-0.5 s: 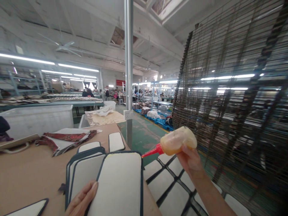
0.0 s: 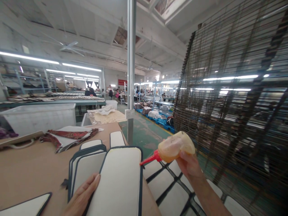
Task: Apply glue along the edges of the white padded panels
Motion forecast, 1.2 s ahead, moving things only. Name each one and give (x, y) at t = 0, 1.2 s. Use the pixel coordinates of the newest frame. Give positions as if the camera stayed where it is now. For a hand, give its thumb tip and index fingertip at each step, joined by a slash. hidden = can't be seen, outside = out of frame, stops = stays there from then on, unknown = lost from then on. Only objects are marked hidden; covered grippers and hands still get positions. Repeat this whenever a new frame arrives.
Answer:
glue squeeze bottle with red nozzle: (174, 148) (168, 168)
right hand: (181, 149)/(178, 136) (175, 170)/(171, 154)

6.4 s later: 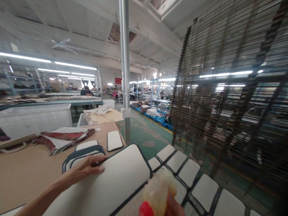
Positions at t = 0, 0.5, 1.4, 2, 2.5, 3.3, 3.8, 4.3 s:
glue squeeze bottle with red nozzle: (158, 191) (175, 154) (180, 163) (181, 168) (181, 169) (175, 171) (168, 176) (164, 184)
white padded panel with dark trim: (104, 187) (91, 207) outside (81, 215) (92, 205) (101, 200) (102, 203) (97, 207)
left hand: (107, 166)/(113, 160) (94, 181)/(103, 174) (90, 186)/(105, 178) (87, 187)/(102, 177) (92, 186)/(105, 177) (96, 188)/(106, 178) (100, 181)/(111, 173) (102, 177)/(110, 168)
right hand: (172, 185)/(161, 179) (183, 153)/(177, 140) (187, 165)/(174, 144) (191, 173)/(181, 149) (187, 172)/(187, 156) (179, 172)/(182, 159) (171, 179)/(176, 161) (168, 186)/(171, 169)

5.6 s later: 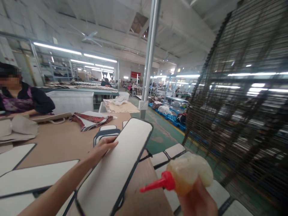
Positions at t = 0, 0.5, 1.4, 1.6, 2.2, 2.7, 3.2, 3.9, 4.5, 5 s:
glue squeeze bottle with red nozzle: (188, 174) (209, 151) (203, 157) (200, 156) (190, 154) (186, 159) (185, 144) (182, 176) (231, 191) (246, 215)
white padded panel with dark trim: (116, 166) (115, 177) (112, 180) (113, 174) (142, 164) (150, 161) (149, 160) (152, 161) (170, 175) (189, 194)
left hand: (122, 143)/(124, 139) (114, 159)/(119, 152) (111, 157)/(115, 151) (112, 156)/(117, 150) (141, 152)/(140, 147) (147, 150)/(149, 144) (148, 149)/(150, 143) (151, 150)/(154, 145) (169, 162)/(165, 154) (182, 184)/(176, 174)
right hand: (194, 177)/(188, 166) (223, 156)/(208, 133) (215, 160)/(202, 138) (212, 160)/(203, 139) (198, 156)/(200, 146) (190, 162)/(196, 154) (187, 146)/(195, 142) (190, 175)/(194, 164) (237, 199)/(240, 186) outside/(249, 210)

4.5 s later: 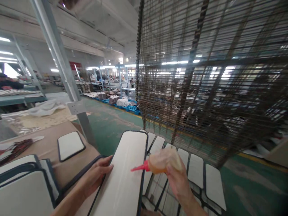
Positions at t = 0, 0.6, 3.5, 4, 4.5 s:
glue squeeze bottle with red nozzle: (164, 161) (175, 171) hidden hidden (122, 162)
white padded panel with dark trim: (123, 177) (147, 176) (162, 177) hidden hidden
white padded panel with dark trim: (25, 198) (25, 198) (25, 198) (25, 198) outside
left hand: (117, 166)/(117, 156) (140, 174)/(135, 166) (163, 179)/(160, 166) outside outside
right hand: (167, 167)/(169, 153) (177, 180)/(177, 164) unknown

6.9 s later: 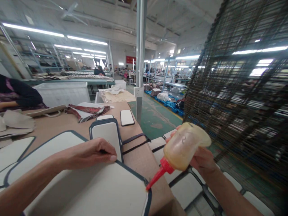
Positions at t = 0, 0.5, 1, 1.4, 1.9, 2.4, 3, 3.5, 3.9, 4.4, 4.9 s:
glue squeeze bottle with red nozzle: (184, 147) (184, 144) (188, 149) (189, 151) (189, 155) (189, 159) (190, 161) (188, 155) (179, 148) (203, 132) (190, 137)
white padded panel with dark trim: hidden (91, 184) (94, 181) (94, 182) (95, 184) (92, 184) (95, 175) (110, 162) (120, 156) (118, 158) (123, 155)
right hand: (194, 148)/(182, 129) (195, 147)/(183, 130) (198, 152)/(188, 132) (198, 153)/(186, 137) (196, 159)/(185, 139) (197, 163)/(183, 143) (199, 163)/(192, 140) (194, 158)/(199, 143) (183, 154)/(188, 139) (211, 134)/(211, 119) (199, 139)/(199, 124)

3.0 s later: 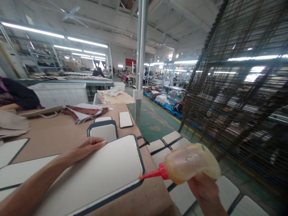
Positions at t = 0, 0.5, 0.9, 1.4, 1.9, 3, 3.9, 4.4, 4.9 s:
glue squeeze bottle with red nozzle: (189, 164) (187, 158) (179, 151) (201, 136) (190, 140) (173, 146) (172, 153) (173, 158) (174, 162)
white padded panel with dark trim: (92, 179) (108, 165) (118, 159) (117, 161) (121, 158) (119, 167) (118, 171) (120, 164) hidden
left hand: (109, 145)/(102, 151) (112, 142)/(108, 149) (116, 143)/(116, 151) (112, 145)/(108, 151) (116, 144)/(114, 150) (118, 146)/(118, 149) (118, 136)/(120, 138) (118, 132)/(119, 134) unknown
right hand: (198, 167)/(191, 143) (193, 162)/(198, 146) (182, 157)/(187, 143) (210, 137)/(209, 123) (198, 142)/(198, 127) (179, 146)/(181, 138) (178, 152)/(178, 145) (180, 158)/(180, 147) (181, 163)/(181, 151)

